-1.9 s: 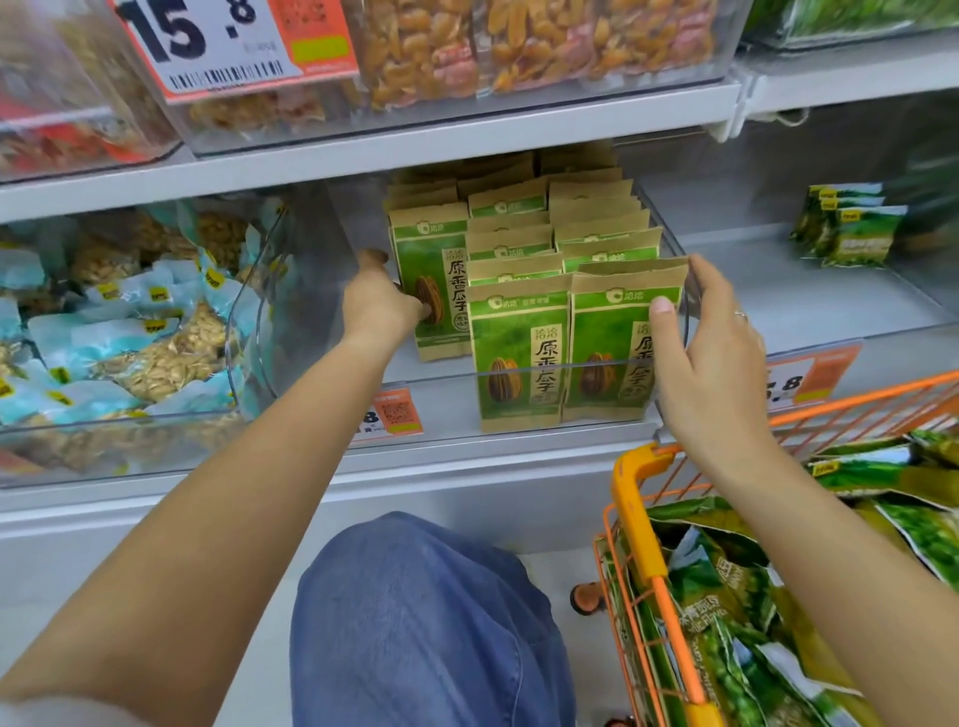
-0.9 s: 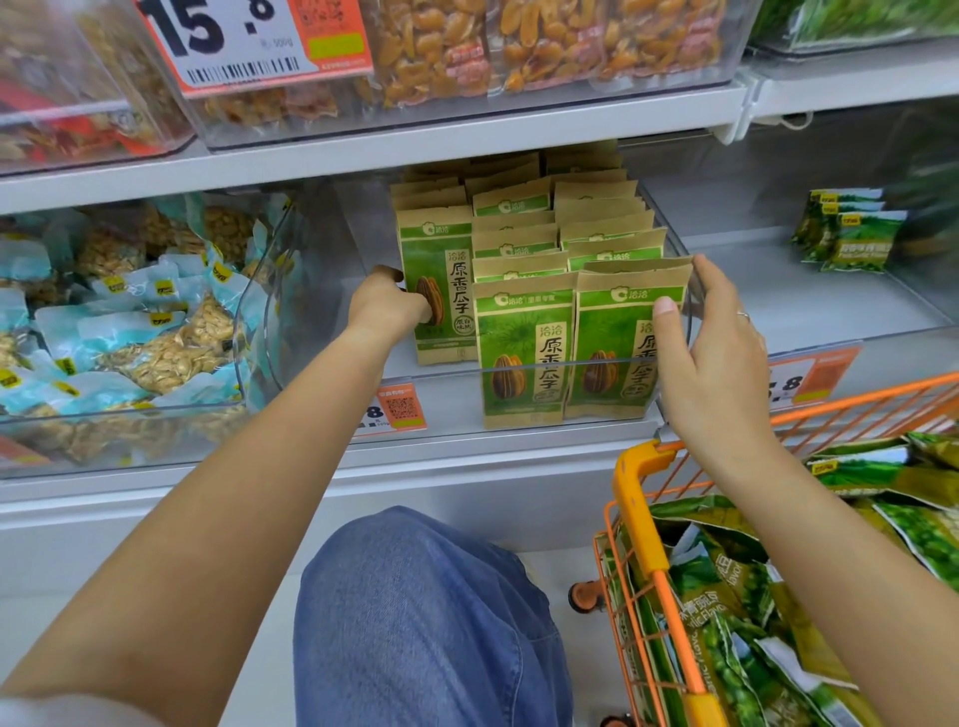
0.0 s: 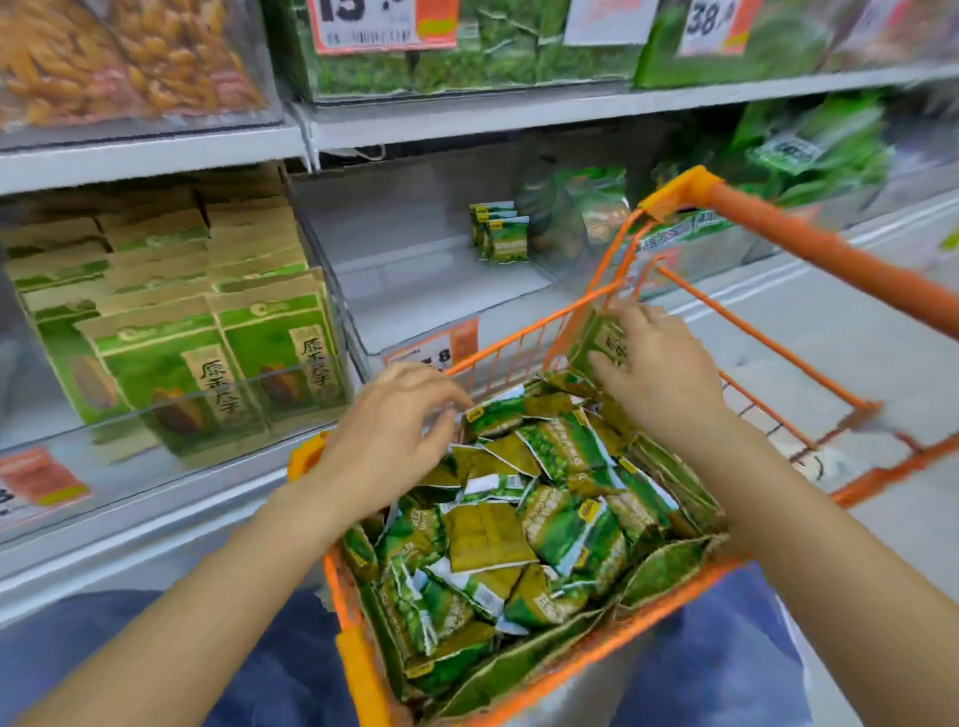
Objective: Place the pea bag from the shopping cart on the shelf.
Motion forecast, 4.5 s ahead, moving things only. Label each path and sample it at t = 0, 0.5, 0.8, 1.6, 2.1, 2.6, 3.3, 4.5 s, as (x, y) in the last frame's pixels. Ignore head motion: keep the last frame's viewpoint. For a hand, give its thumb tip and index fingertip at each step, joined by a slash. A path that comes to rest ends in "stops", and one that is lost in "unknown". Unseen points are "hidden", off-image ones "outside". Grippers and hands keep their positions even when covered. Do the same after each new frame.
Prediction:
green sunflower seed pouch: (602, 345) (604, 349) (637, 365) outside (101, 382) (101, 375) (108, 348) (117, 324)
left hand: (452, 412)/(469, 411) (438, 402)/(462, 402) (433, 395)/(458, 395) outside (81, 369)/(74, 356) (120, 377)/(131, 359) (128, 364)/(78, 316) (139, 371)/(91, 319)
right hand: (596, 350)/(613, 314) (619, 345)/(625, 334) (633, 336)/(643, 346) (276, 295)/(269, 288) (298, 284)/(331, 254) (300, 290)/(325, 258) stops

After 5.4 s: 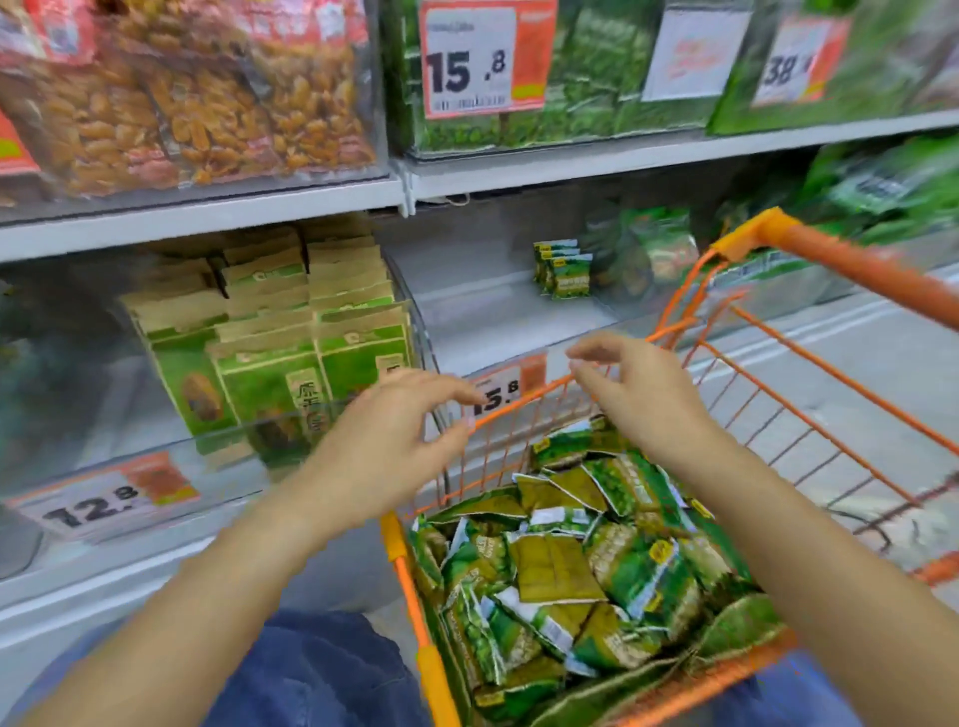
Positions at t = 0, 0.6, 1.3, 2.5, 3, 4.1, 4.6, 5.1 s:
small green pea bag: (599, 432) (656, 424) (562, 389) (575, 286) (579, 280) stops
small green pea bag: (631, 486) (631, 486) (631, 486) (631, 486) (631, 486) (634, 474) (607, 429) (569, 270)
left hand: (476, 415)/(487, 396) (538, 438)/(555, 421) (565, 419)/(548, 390) (584, 282)/(543, 274) (582, 297)/(568, 295) (572, 445)/(592, 452) (599, 412)/(592, 427) (562, 278)/(555, 291)
right hand: (574, 358)/(567, 350) (666, 408)/(664, 407) (556, 393)/(563, 396) (607, 314)/(609, 339) (606, 317)/(611, 343) (633, 468)/(660, 454) (606, 402)/(603, 396) (637, 311)/(624, 318)

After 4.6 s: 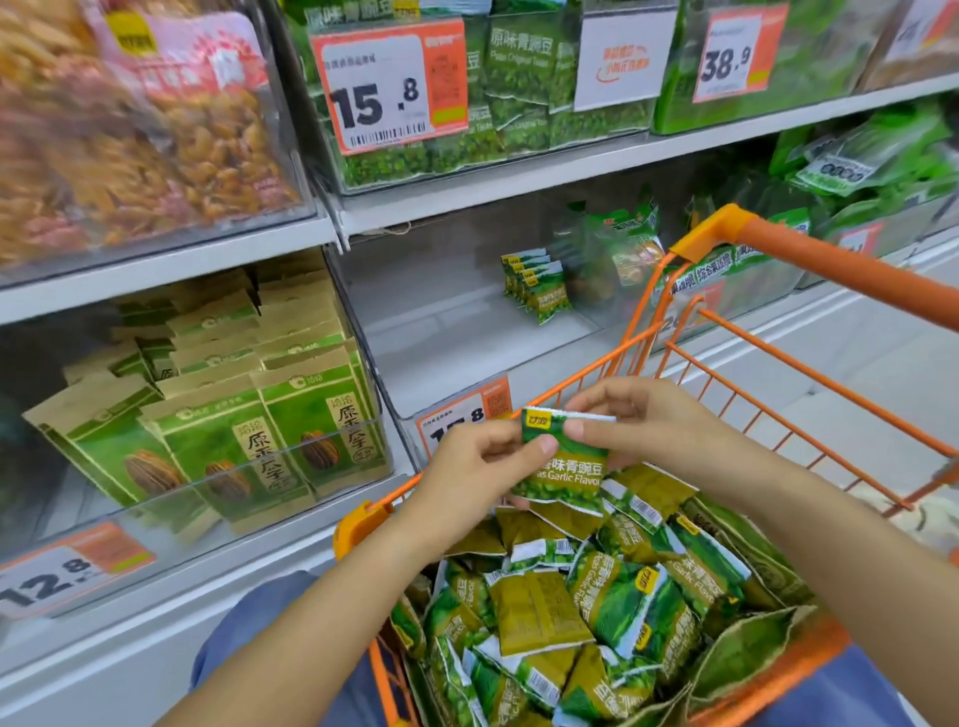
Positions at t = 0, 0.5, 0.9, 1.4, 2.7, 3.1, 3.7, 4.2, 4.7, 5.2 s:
small green pea bag: (565, 459) (515, 295) (548, 290) (553, 299) (557, 289) stops
small green pea bag: hidden hidden hidden hidden (533, 423) (527, 415) (547, 288) (567, 312) (560, 303) (564, 299)
left hand: (553, 442)/(554, 454) (515, 300)/(508, 315) (546, 288)/(536, 295) (553, 295)/(531, 297) (529, 417)/(533, 415) (538, 420)/(534, 400) (546, 290)/(538, 293) (565, 305)/(529, 301) (563, 327)/(530, 306) (560, 325)/(539, 319)
right hand: (562, 430)/(559, 423) (593, 328)/(583, 335) (573, 359)/(570, 348) (575, 357)/(569, 343) (547, 403)/(555, 410) (536, 425)/(566, 431) (570, 350)/(567, 348) stops

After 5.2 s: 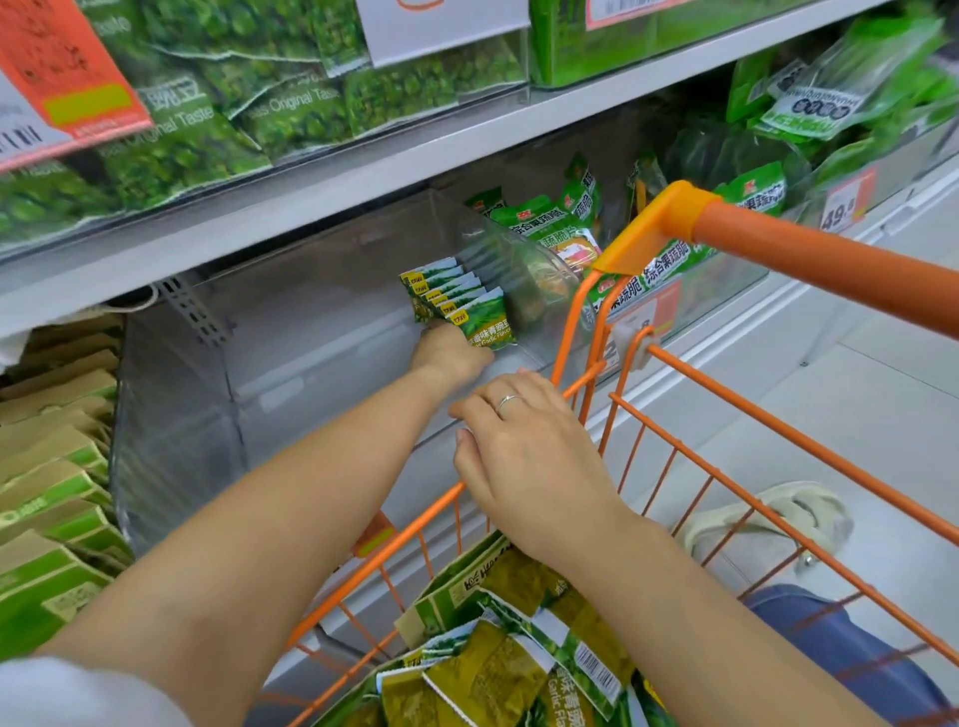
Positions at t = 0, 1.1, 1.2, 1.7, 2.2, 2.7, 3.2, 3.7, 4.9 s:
small green pea bag: (482, 321) (486, 340) (469, 333) stops
small green pea bag: hidden hidden hidden (538, 537) (387, 602) (374, 416) (483, 340) (496, 347) (485, 335)
left hand: (484, 353)/(460, 346) (477, 333)/(456, 332) (442, 304)/(429, 307) (363, 539)/(359, 472) (312, 546)/(327, 484) (368, 438)/(385, 419) (482, 355)/(458, 356) (472, 334)/(461, 337) (420, 396)/(418, 414)
right hand: (472, 424)/(472, 417) (464, 428)/(468, 418) (446, 422)/(442, 404) (532, 556)/(542, 507) (426, 601)/(390, 624) (391, 446)/(397, 414) (474, 424)/(469, 421) (460, 431)/(461, 418) (455, 472)/(438, 438)

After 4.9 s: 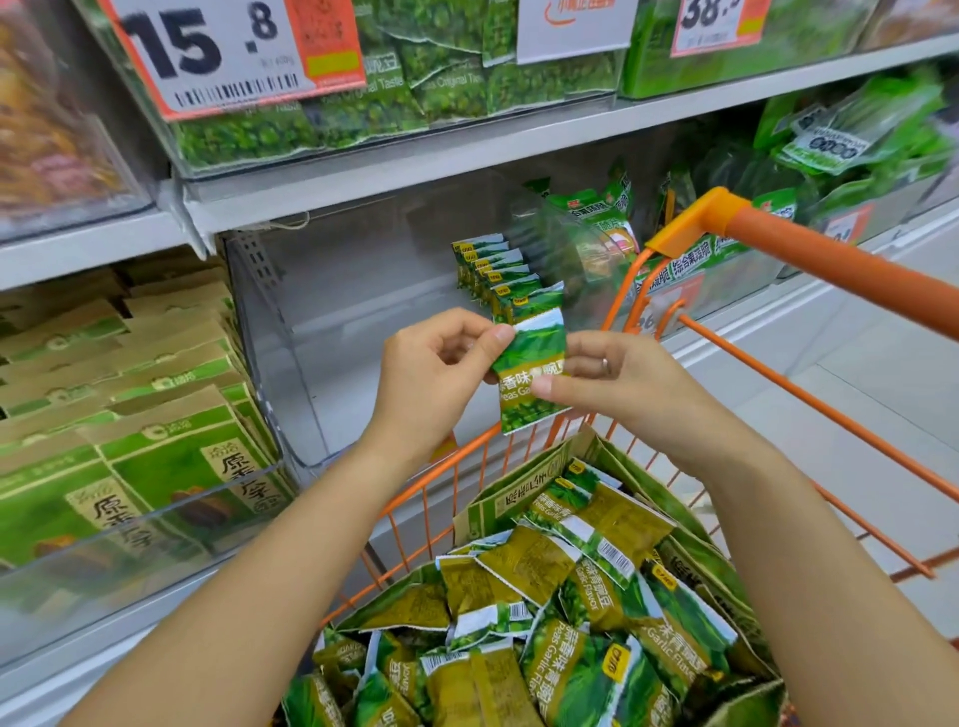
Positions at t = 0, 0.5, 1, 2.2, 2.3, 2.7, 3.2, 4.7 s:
small green pea bag: (530, 370) (497, 262) (550, 314) stops
small green pea bag: hidden hidden hidden (554, 429) (537, 418) (483, 315) (560, 319) (556, 312)
left hand: (507, 329)/(508, 341) (484, 274)/(465, 271) (530, 300)/(531, 314) (490, 366)/(499, 343) (473, 353)/(495, 354) (467, 323)/(461, 318) (552, 322)/(532, 314) (485, 407)/(493, 431)
right hand: (536, 386)/(522, 361) (553, 347)/(560, 329) (543, 376)/(536, 372) (538, 426)/(506, 382) (528, 415)/(497, 361) (566, 339)/(554, 315) (562, 384)/(553, 404) (498, 430)/(491, 437)

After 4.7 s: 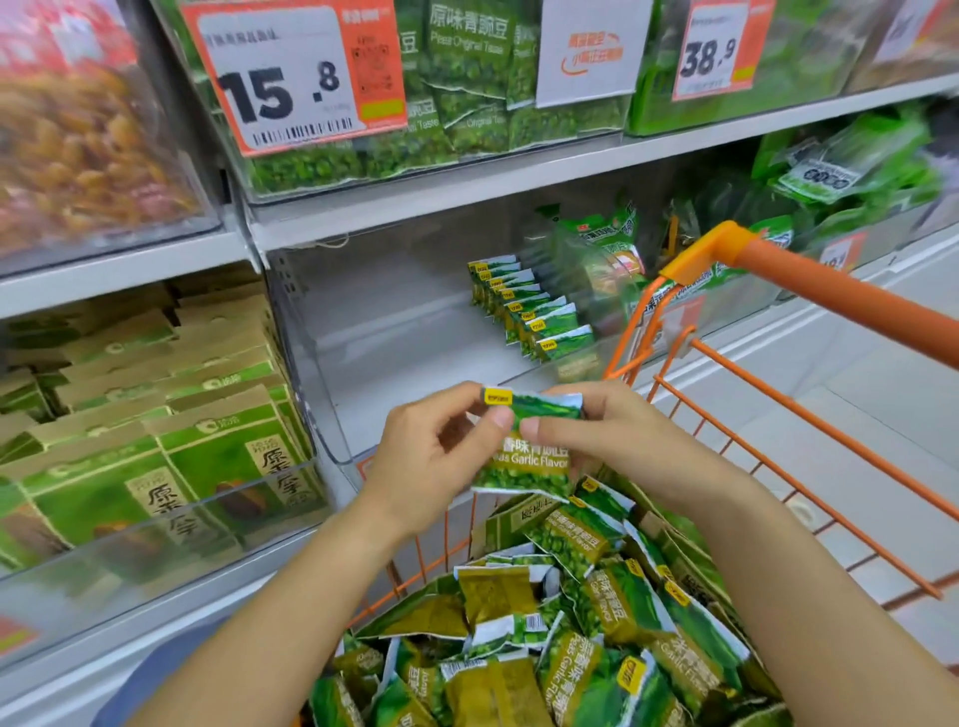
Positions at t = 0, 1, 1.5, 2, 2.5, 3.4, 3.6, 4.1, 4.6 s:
small green pea bag: (526, 445) (573, 347) (572, 340) stops
small green pea bag: hidden hidden hidden hidden (560, 538) (529, 404) (488, 382) (502, 348) (580, 327)
left hand: (507, 406)/(513, 430) (567, 353)/(552, 353) (547, 349)/(548, 340) (560, 344)/(531, 360) (533, 423)/(541, 422) (568, 423)/(546, 351) (491, 348)/(497, 356) (508, 369)/(514, 354) (574, 323)/(565, 328)
right hand: (517, 429)/(511, 435) (538, 416)/(540, 387) (559, 418)/(541, 389) (563, 416)/(538, 382) (561, 561)/(575, 526) (562, 359)/(532, 384) (562, 350)/(544, 370) (543, 367)/(537, 370) (565, 394)/(560, 376)

